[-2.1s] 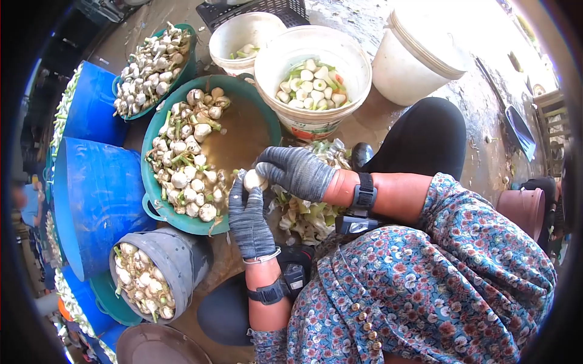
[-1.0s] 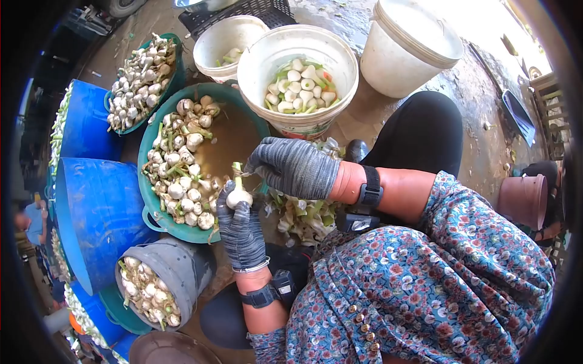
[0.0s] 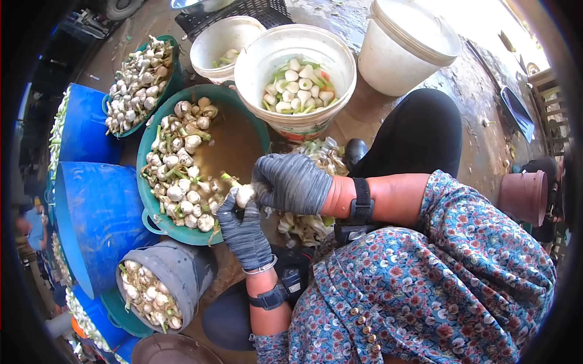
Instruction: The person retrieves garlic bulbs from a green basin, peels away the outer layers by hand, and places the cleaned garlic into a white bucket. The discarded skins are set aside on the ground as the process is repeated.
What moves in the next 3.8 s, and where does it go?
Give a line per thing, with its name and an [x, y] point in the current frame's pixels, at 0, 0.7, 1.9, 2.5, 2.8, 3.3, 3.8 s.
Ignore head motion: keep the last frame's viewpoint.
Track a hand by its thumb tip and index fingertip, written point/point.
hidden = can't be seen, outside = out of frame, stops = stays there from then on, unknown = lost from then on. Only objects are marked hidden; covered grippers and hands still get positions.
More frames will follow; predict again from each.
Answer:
small garlic bulb with green stem: [245, 195] [246, 203] [265, 196] [249, 100] hidden hidden hidden
white garlic bulb with green stem: hidden hidden hidden hidden hidden [214, 199] [228, 192]
left hand: [250, 200]/[235, 191] [248, 209]/[237, 193] [269, 207]/[254, 183] [218, 216]/[205, 202] [190, 239]/[182, 231] [200, 231]/[192, 226] [232, 199]/[218, 188]
right hand: [261, 190]/[262, 182] [255, 164]/[258, 164] [269, 180]/[272, 178] [262, 91]/[262, 86] [216, 186]/[214, 179] [217, 212]/[208, 196] [245, 184]/[239, 173]

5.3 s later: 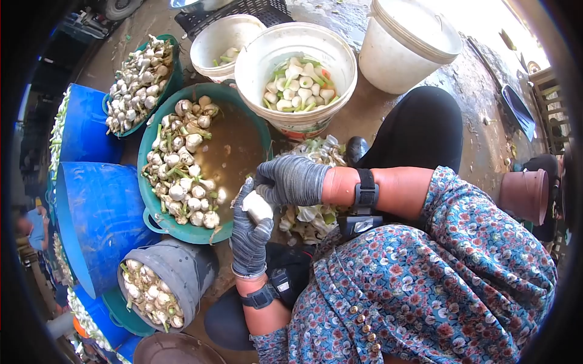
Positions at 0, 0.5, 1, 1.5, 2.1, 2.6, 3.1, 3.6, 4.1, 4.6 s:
white garlic bulb with green stem: [256, 206] [253, 197] [251, 209] [234, 203] [245, 140] outside hidden hidden hidden hidden
large garlic bulb with green stem: hidden hidden hidden hidden hidden hidden hidden [220, 207] [239, 179] [238, 191]
left hand: [269, 211]/[247, 182] [262, 205]/[239, 179] [258, 210]/[241, 186] [225, 196]/[223, 191] [199, 194]/[208, 181] [205, 203]/[210, 191] [218, 224]/[220, 212] [211, 211]/[228, 197] [246, 187]/[230, 178] [231, 200]/[228, 183]
right hand: [265, 195]/[263, 187] [260, 187]/[264, 180] [274, 150]/[282, 148] [305, 194]/[295, 183] [267, 153]/[268, 145] outside [222, 210]/[214, 191] [226, 216]/[199, 201] [257, 169]/[258, 162] [267, 148]/[273, 148]

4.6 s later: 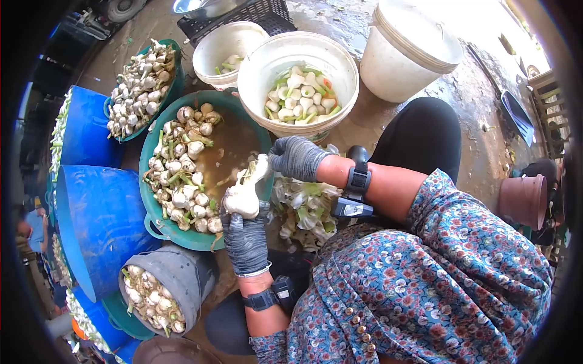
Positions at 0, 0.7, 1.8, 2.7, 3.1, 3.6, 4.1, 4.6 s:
large garlic bulb with green stem: [241, 201] [253, 210] [260, 214] [268, 184] [273, 175] [408, 9] hidden hidden
left hand: [234, 211]/[231, 193] [258, 219]/[241, 194] [269, 222]/[251, 200] [235, 184]/[248, 176] [232, 182]/[236, 180] [295, 200]/[296, 191] [163, 194]/[164, 193] [173, 159]/[163, 163]
right hand: [269, 160]/[275, 159] [263, 201]/[268, 193] [270, 183]/[277, 175] [284, 171]/[283, 167] [293, 177]/[289, 169] [409, 11]/[384, 8] [231, 169]/[227, 160] [238, 161]/[237, 146]

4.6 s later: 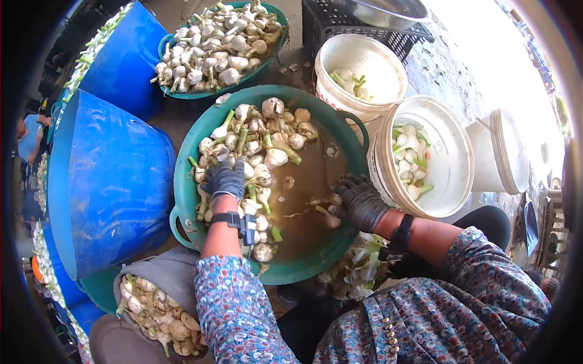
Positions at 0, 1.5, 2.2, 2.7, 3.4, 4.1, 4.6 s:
large garlic bulb with green stem: hidden hidden [373, 296] [364, 285] [354, 291] [364, 288] [366, 295]
left hand: [242, 159]/[223, 154] [296, 232]/[274, 218] [361, 297]/[345, 281] [365, 295]/[348, 282] [347, 300]/[342, 275] [361, 287]/[348, 274] [372, 302]/[358, 277]
right hand: [336, 206]/[337, 187] [353, 218]/[351, 211] [404, 299]/[401, 287] [407, 279]/[405, 271] [406, 249]/[405, 238] [390, 290]/[393, 283] [395, 248]/[395, 245]

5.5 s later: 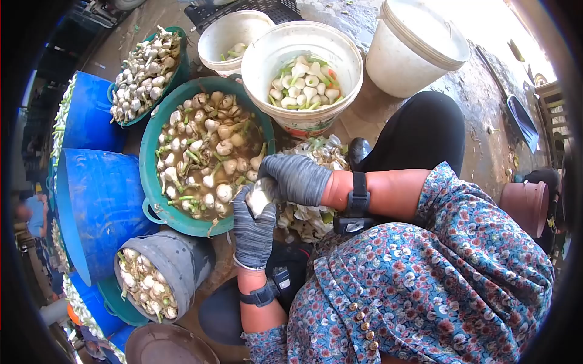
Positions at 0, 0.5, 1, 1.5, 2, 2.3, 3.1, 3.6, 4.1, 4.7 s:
large garlic bulb with green stem: [260, 197] [209, 204] [303, 57] hidden hidden hidden hidden hidden hidden hidden
small garlic bulb with pale stem: hidden hidden hidden hidden [239, 188] [248, 181] [237, 190] [243, 185] [245, 190] [263, 195]
left hand: [271, 206]/[251, 186] [217, 209]/[193, 190] [259, 185]/[230, 167] [252, 206]/[244, 191] [229, 196]/[243, 185] [247, 188]/[240, 178] [235, 199]/[226, 185] [250, 195]/[233, 184] [236, 196]/[236, 179] [260, 199]/[257, 182]
right hand: [268, 186]/[267, 176] [306, 209]/[299, 203] [310, 93]/[304, 81] [247, 162]/[248, 155] [249, 189]/[233, 177] [265, 171]/[254, 158] [269, 149]/[271, 144] [261, 181]/[265, 174] [264, 167]/[259, 156] [270, 188]/[265, 176]

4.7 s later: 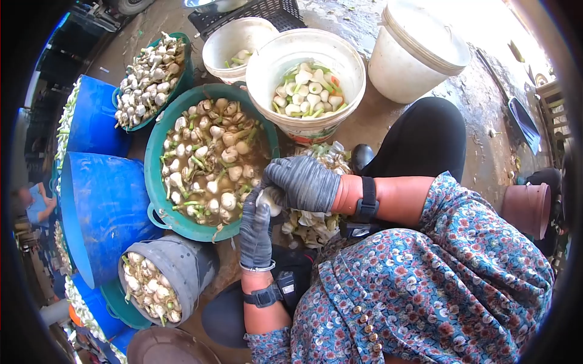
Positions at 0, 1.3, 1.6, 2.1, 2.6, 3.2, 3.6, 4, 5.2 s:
small white garlic bulb: hidden hidden hidden [236, 188] [249, 191] [246, 196] [252, 197] [265, 202] [273, 207]
left hand: [265, 205]/[262, 189] [213, 223]/[211, 215] [212, 222]/[212, 214] [223, 213]/[214, 209] [254, 198]/[243, 191] [246, 207]/[237, 191] [255, 202]/[248, 187] [267, 208]/[255, 185] [276, 214]/[254, 185]
right hand: [275, 195]/[270, 182] [246, 158]/[248, 148] [256, 188]/[259, 175] [238, 195]/[236, 177] [267, 187]/[265, 171] [284, 150]/[290, 150] [273, 193]/[273, 185] [277, 196]/[276, 187] [269, 183]/[277, 185]

